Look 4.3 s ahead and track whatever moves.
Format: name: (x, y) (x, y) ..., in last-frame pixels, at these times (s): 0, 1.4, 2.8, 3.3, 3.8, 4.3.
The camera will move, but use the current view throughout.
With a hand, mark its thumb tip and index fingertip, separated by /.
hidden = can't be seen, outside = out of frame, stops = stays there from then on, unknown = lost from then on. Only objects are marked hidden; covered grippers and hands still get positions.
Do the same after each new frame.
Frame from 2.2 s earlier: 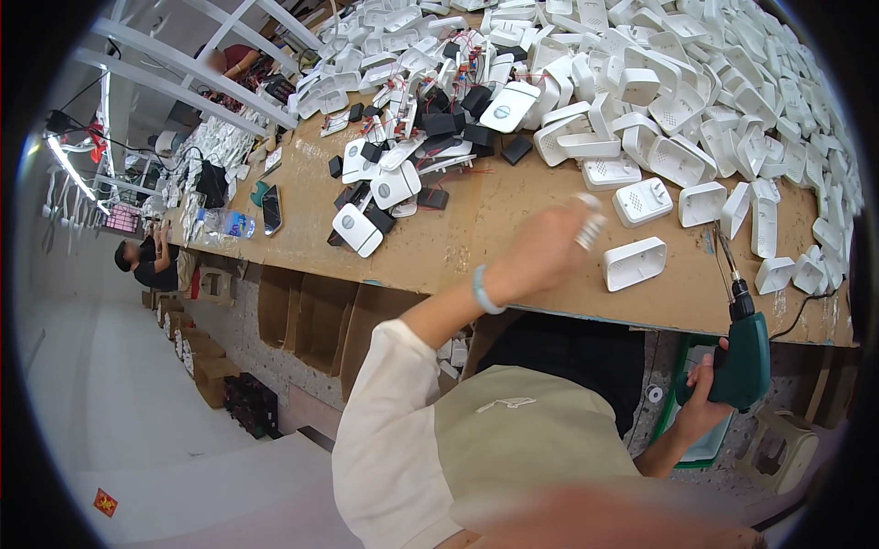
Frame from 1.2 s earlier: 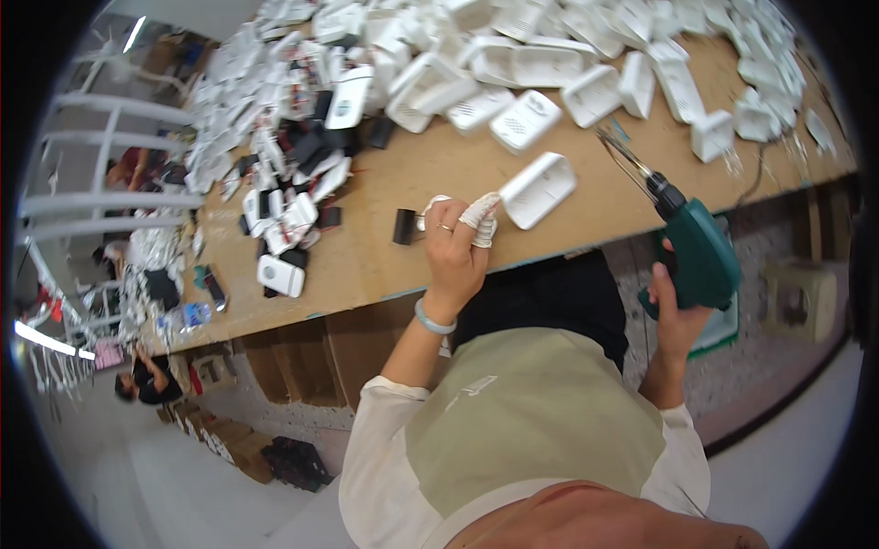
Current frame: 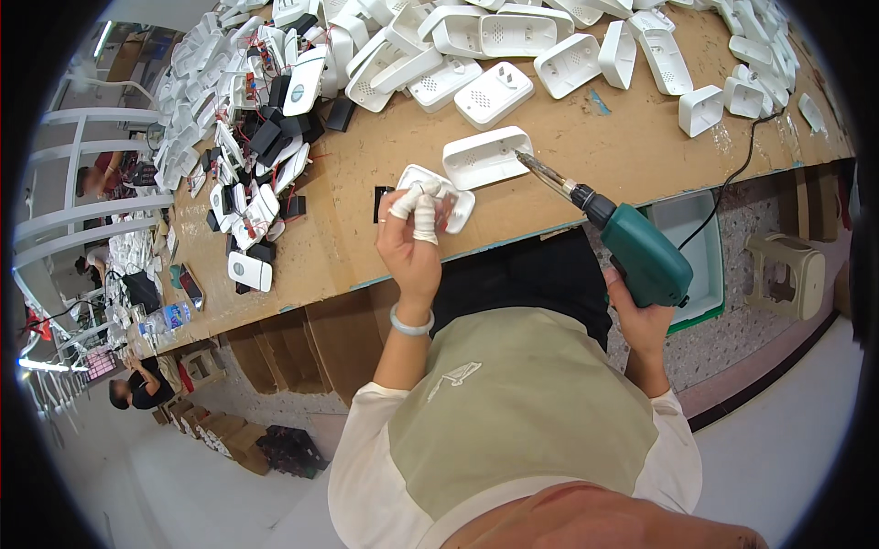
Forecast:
green soldering gun: (640, 251) (592, 238) (634, 262) (636, 267) (610, 256) (592, 239)
white faceplate with wired black box: (435, 199) hidden hidden (456, 192) hidden hidden
left hand: (428, 201)/(431, 188) (497, 186)/(486, 178) (496, 181)/(486, 175) (490, 217)/(492, 194) (486, 177)/(486, 159) (494, 169)/(485, 159)
right hand: (607, 271)/(622, 251) (586, 260)/(595, 238) (605, 277)/(615, 265) (608, 279)/(616, 268) (595, 271)/(605, 254) (582, 259)/(591, 236)

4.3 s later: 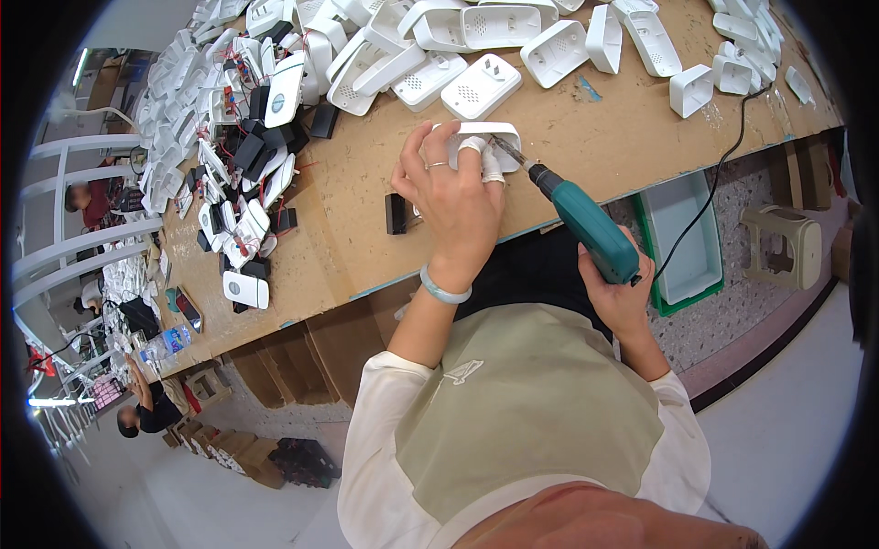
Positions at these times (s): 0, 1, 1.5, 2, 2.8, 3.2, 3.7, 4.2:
green soldering gun: (592, 228) (590, 228) (637, 248) (666, 233) (622, 234) (638, 205) (661, 216) (661, 199)
white plastic back shell: (481, 145) (482, 145) (482, 142) (480, 175) hidden hidden hidden hidden
white plastic back shell: (390, 69) (390, 69) (390, 69) (390, 69) (390, 69) (390, 69) (416, 160) (413, 180)
left hand: (486, 165)/(476, 155) (486, 167)/(477, 157) (487, 165)/(478, 157) (475, 196)/(462, 187) (424, 316)/(418, 320) (405, 269)/(402, 249) (438, 196)/(437, 188) (276, 241)/(240, 231)
right hand: (583, 249)/(590, 226) (582, 257)/(592, 228) (609, 262)/(617, 250) (631, 252)/(641, 231) (589, 256)/(607, 241) (607, 226)/(618, 208) (631, 237)/(644, 228) (626, 221)/(637, 196)

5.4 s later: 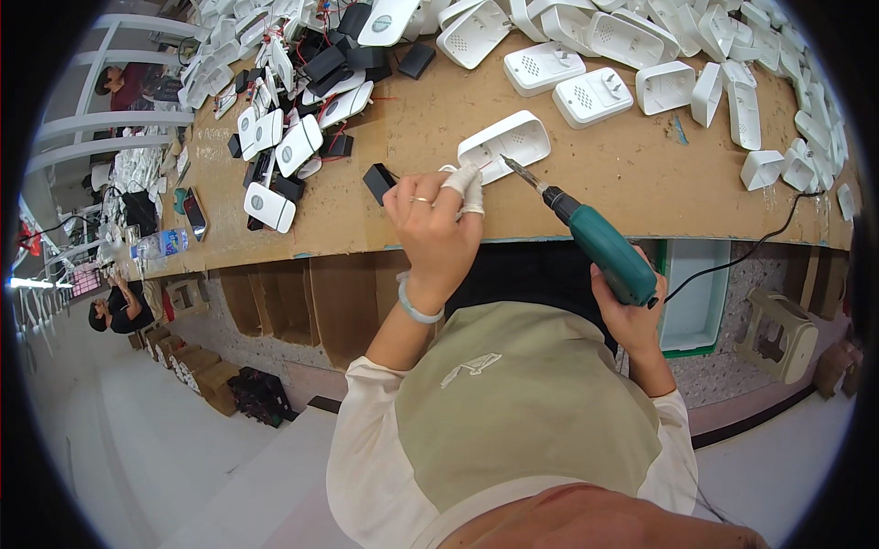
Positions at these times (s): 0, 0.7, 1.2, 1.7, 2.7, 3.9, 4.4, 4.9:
green soldering gun: (608, 251) (584, 235) (585, 235) (582, 235) (634, 263) (622, 255) (593, 237) (589, 232)
white faceplate with wired black box: (437, 189) (426, 209) (418, 221) (418, 222) (447, 192) (445, 181) (432, 199) (432, 199)
left hand: (473, 188)/(466, 174) (474, 183)/(466, 171) (476, 181)/(467, 169) (478, 178)/(466, 168) (435, 163)/(419, 142) (471, 180)/(470, 165) (489, 173)/(474, 171) (487, 174)/(475, 173)
right hand: (596, 269)/(604, 247) (579, 260)/(584, 235) (580, 262)/(584, 239) (578, 264)/(584, 240) (607, 280)/(614, 261) (605, 272)/(611, 251) (586, 262)/(592, 233) (583, 260)/(590, 233)

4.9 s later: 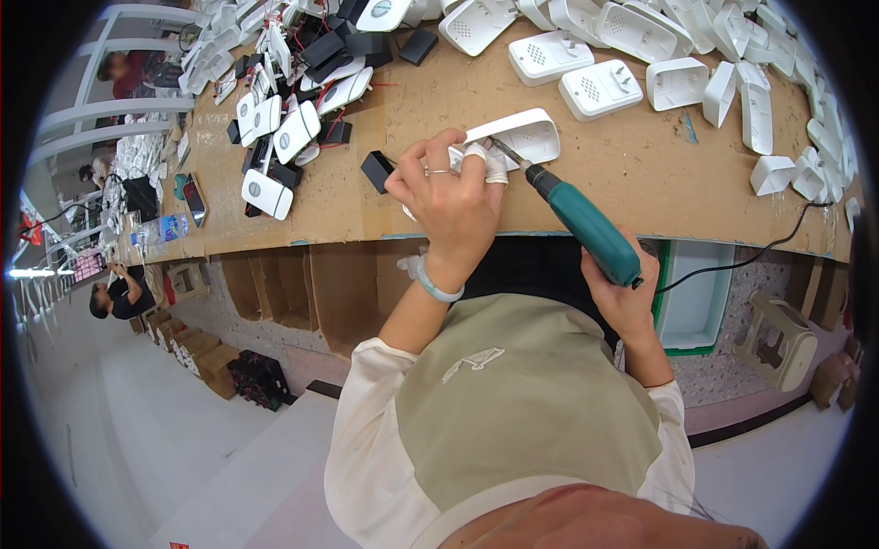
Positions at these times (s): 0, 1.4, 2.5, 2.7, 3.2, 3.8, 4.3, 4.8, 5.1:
green soldering gun: (592, 229) (641, 256) (657, 257) (705, 259) (710, 278) (715, 264) (714, 261) (701, 254) (680, 257)
white plastic back shell: (478, 23) (478, 23) (478, 23) (478, 23) (480, 18) (488, 134) stops
white plastic back shell: hidden hidden outside outside outside (481, 86) stops
white faceplate with wired black box: (297, 130) (297, 130) (297, 130) (297, 130) (297, 130) (297, 130) (299, 136) (322, 170) (353, 176)
left hand: (488, 165)/(476, 164) (481, 166)/(475, 150) (443, 296)/(439, 296) (428, 278)/(427, 281) (460, 23)/(460, 8) (478, 144)/(462, 87) (319, 141)/(315, 107) (385, 162)/(379, 146) (395, 184)/(389, 174)
right hand: (585, 257)/(593, 230) (616, 271)/(626, 253) (626, 270)/(637, 262) (667, 265)/(681, 257) (667, 279)/(687, 263) (675, 270)/(693, 249) (675, 266)/(691, 245) (660, 261)/(677, 248) (639, 269)/(654, 255)

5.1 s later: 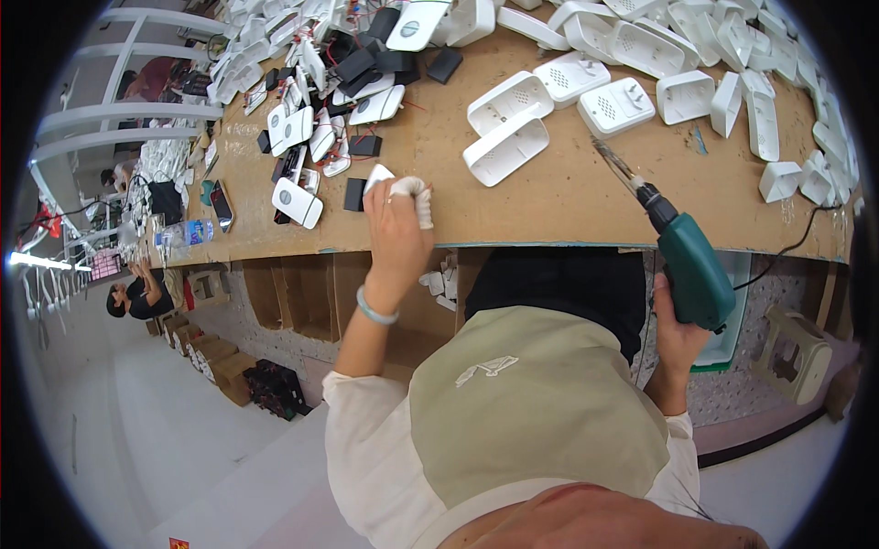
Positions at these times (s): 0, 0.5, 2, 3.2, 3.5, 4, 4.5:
green soldering gun: (694, 266) (652, 255) (657, 278) (639, 248) (637, 248) (633, 246) (642, 254)
white plastic back shell: (507, 150) (512, 139) (537, 153) (546, 148) (547, 148) (548, 149) hidden
white faceplate with wired black box: (385, 187) (457, 185) (479, 191) stops
left hand: (423, 196)/(418, 187) (500, 172)/(491, 163) (523, 188)/(520, 191) (542, 170)/(534, 169) stops
right hand: (655, 279)/(669, 265) (628, 273)/(636, 258) (634, 291)/(642, 279) (627, 268)/(636, 251) (627, 267)/(636, 250) (625, 275)/(636, 253) (629, 277)/(641, 252)

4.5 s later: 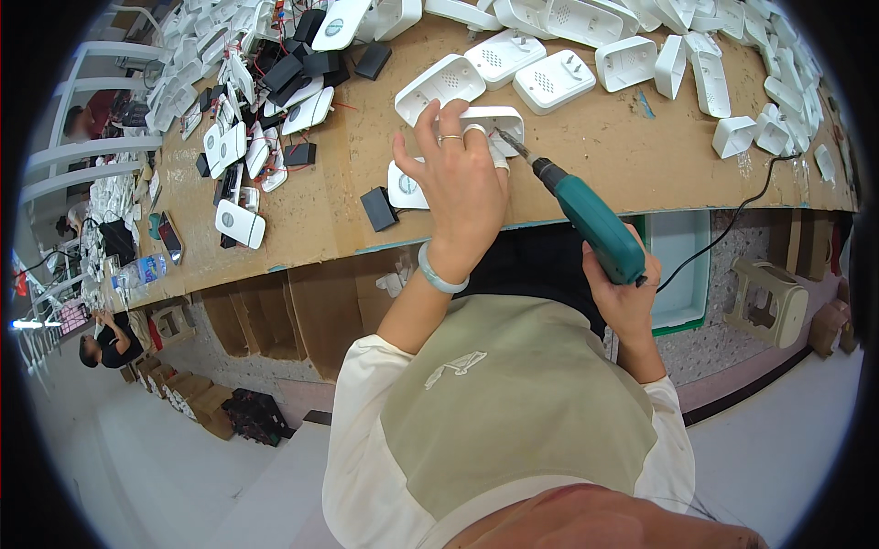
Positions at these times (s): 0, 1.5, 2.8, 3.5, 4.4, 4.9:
green soldering gun: (597, 225) (587, 216) (634, 249) (659, 247) (669, 227) (660, 214)
white plastic back shell: hidden (486, 129) (487, 129) (458, 212) hidden hidden
white faceplate with wired black box: (411, 184) (411, 184) (411, 184) (429, 245) hidden hidden
white faceplate with wired black box: (240, 224) (240, 224) (240, 224) (240, 224) (240, 224) (269, 216)
right hand: (587, 251)/(596, 223) (579, 241)/(589, 214) (604, 261)/(614, 242) (621, 258)/(639, 238) (626, 245)/(639, 217) (626, 236)/(636, 212)

